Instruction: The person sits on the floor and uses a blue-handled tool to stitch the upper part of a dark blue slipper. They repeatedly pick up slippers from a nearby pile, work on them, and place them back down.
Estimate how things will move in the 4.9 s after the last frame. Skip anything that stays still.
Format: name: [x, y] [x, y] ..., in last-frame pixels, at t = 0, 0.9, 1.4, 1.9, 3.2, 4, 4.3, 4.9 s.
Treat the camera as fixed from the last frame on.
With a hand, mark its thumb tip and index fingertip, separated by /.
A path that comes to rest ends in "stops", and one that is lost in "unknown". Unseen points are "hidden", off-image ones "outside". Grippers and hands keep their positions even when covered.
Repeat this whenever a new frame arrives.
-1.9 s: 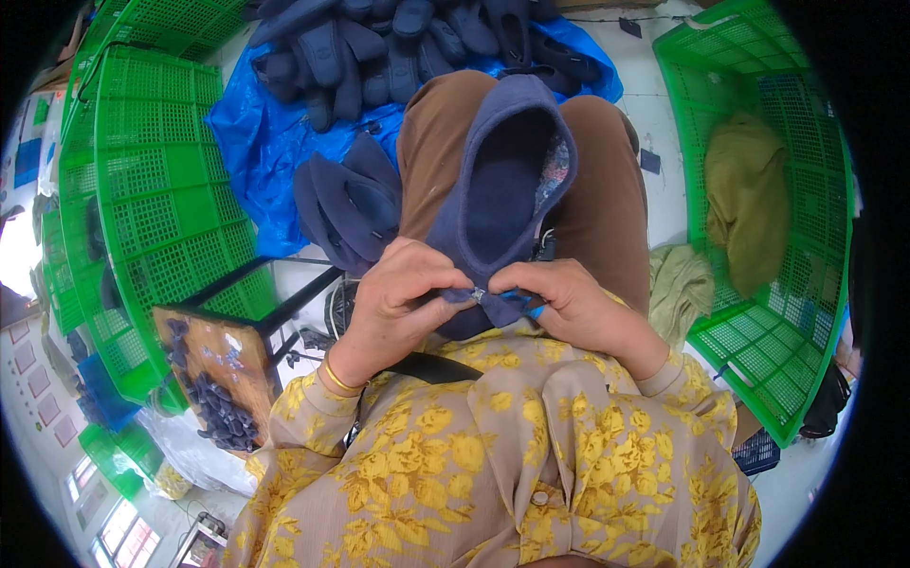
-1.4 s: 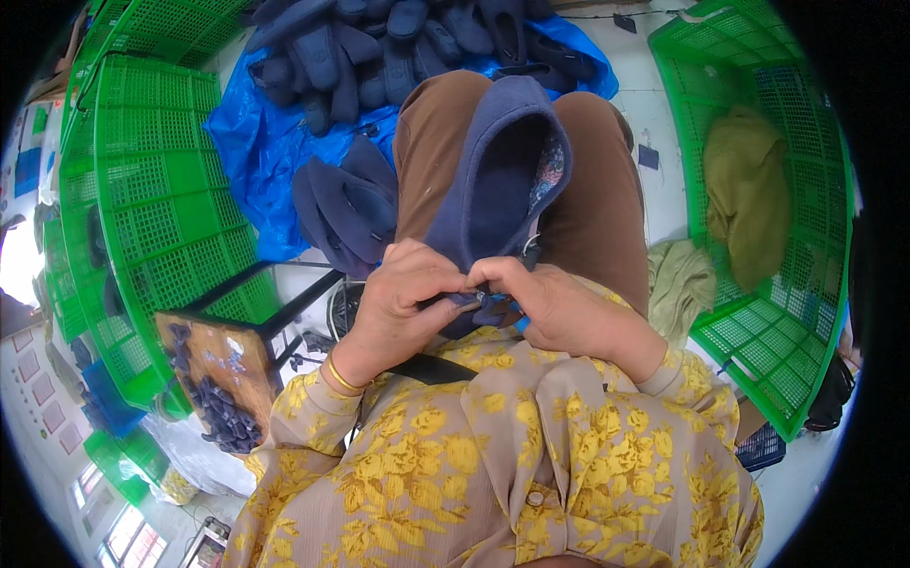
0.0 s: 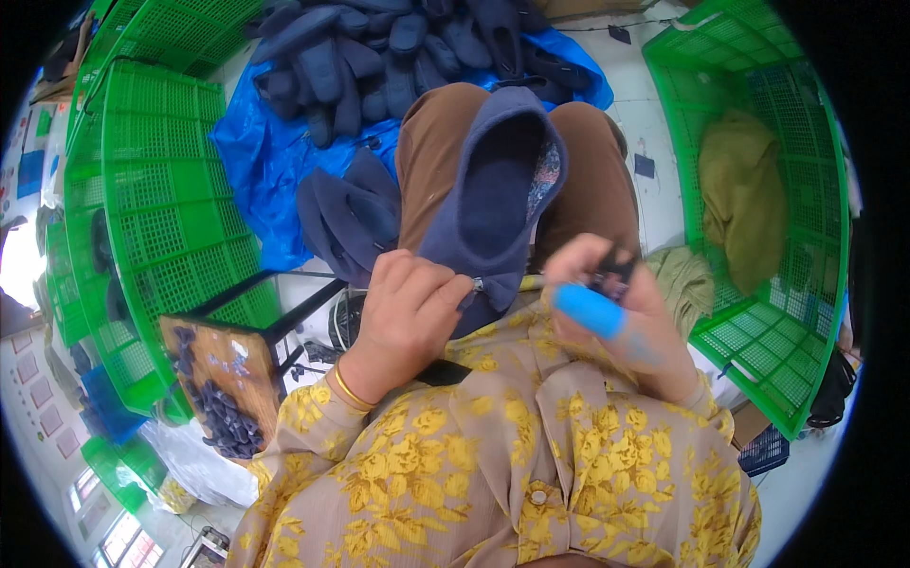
black thread snips: [611, 273] [540, 238] [535, 240] [511, 238] [539, 242] [533, 256] [525, 255] [528, 250]
sewing needle: hidden [496, 262] [474, 275] hidden hidden hidden hidden hidden
right hand: [560, 296]/[551, 287] [511, 284]/[498, 279] [505, 285]/[481, 270] [485, 279]/[462, 253] [525, 297]/[488, 278] [510, 305]/[501, 286] [507, 301]/[491, 280] [493, 289]/[482, 260]

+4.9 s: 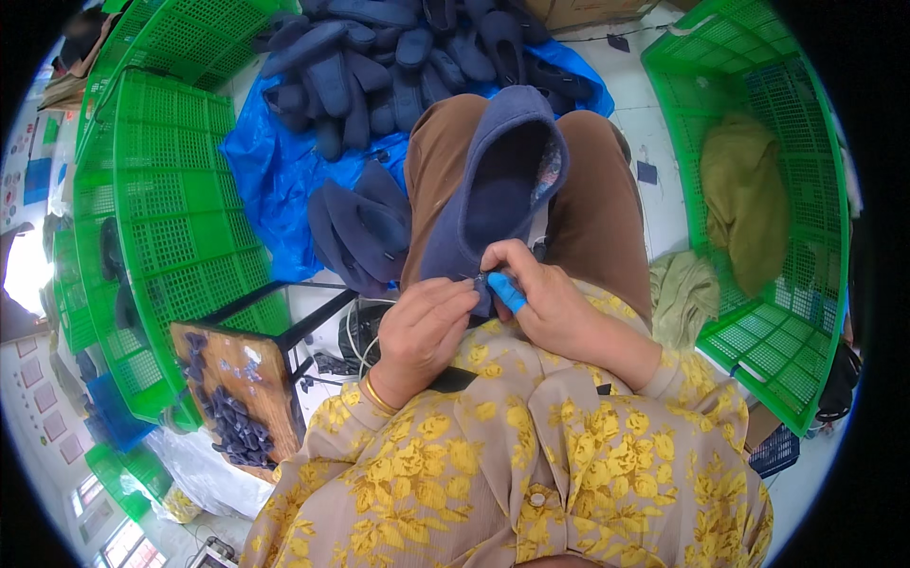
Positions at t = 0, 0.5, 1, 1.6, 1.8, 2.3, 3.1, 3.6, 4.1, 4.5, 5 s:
dark blue slipper with bow: [498, 199] [498, 200] [499, 185] [479, 148] [534, 193] [532, 224] [546, 233] [560, 234] [553, 240] stops
black thread snips: [536, 254] [531, 246] [545, 231] [609, 231] [656, 213] [648, 240] [631, 253] [641, 272] [653, 267] [636, 243] [628, 238]
left hand: [460, 308]/[471, 295] [464, 306]/[470, 293] [448, 281]/[454, 266] [476, 237]/[473, 233] [538, 226]/[532, 212] [563, 172]/[539, 186] [599, 174]/[564, 179] [595, 177]/[569, 171] [565, 205]/[558, 200] [572, 203]/[566, 204] [570, 202]/[567, 203]
right hand: [503, 292]/[493, 264] [496, 293]/[482, 274] [499, 239]/[487, 225] [556, 240]/[548, 229] [618, 222]/[617, 207] [596, 253]/[600, 223] [588, 264]/[603, 275] [597, 285]/[612, 297] [635, 269]/[633, 268] [591, 250]/[586, 247] [585, 248]/[578, 240]

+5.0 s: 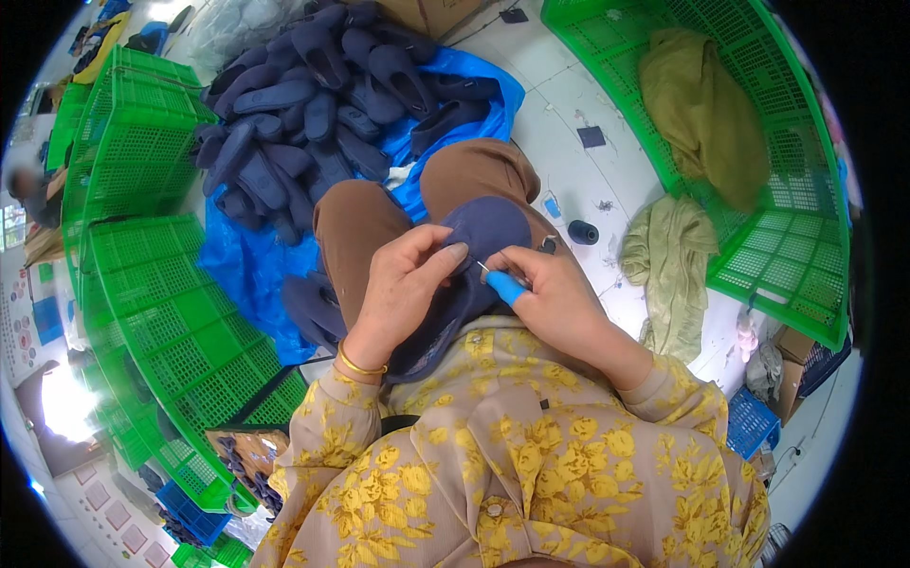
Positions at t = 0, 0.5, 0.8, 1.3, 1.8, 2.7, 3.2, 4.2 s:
black thread snips: [545, 251] [547, 257] [551, 259] [547, 262] [544, 251] [605, 207] [514, 360] [537, 241]
left hand: [460, 249]/[463, 246] [465, 249]/[468, 250] [468, 251]/[470, 253] [465, 250]/[469, 251] [472, 254]/[478, 254] [469, 243]/[469, 252] [487, 262]/[465, 269] [471, 263]/[469, 258]
right hand: [498, 281]/[491, 274] [512, 287]/[494, 266] [508, 284]/[493, 264] [505, 293]/[494, 264] [496, 271]/[495, 245] [542, 208]/[540, 198] [503, 382]/[460, 376] [491, 269]/[477, 252]

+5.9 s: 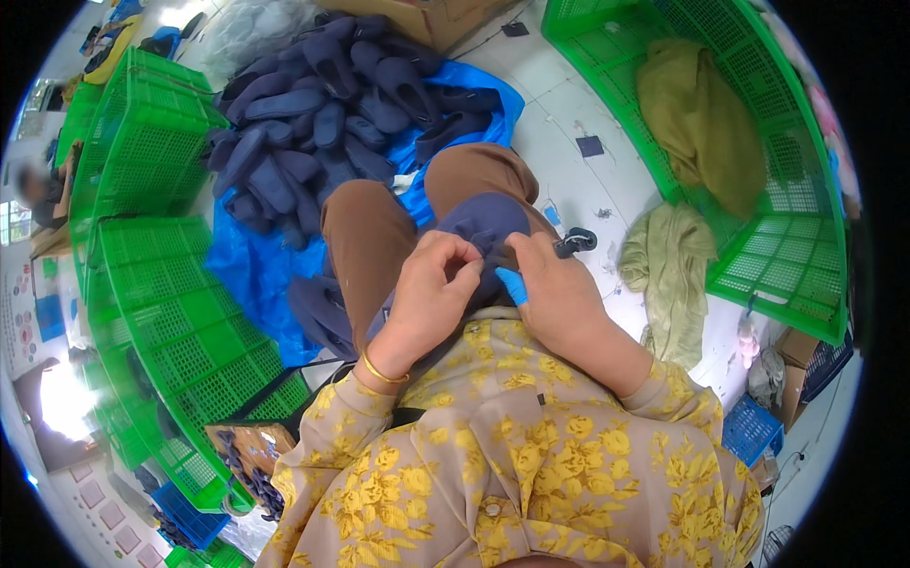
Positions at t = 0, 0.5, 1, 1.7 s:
dark blue slipper with bow: [469, 284] [470, 283] [469, 281] [289, 298]
black thread snips: [564, 247] [559, 248] [543, 251] hidden
left hand: [476, 267]/[472, 261] [473, 268]/[469, 265] [476, 270]/[474, 266] [249, 308]/[257, 294]
right hand: [523, 287]/[520, 245] [527, 285]/[524, 265] [517, 279]/[515, 269] [570, 224]/[573, 223]

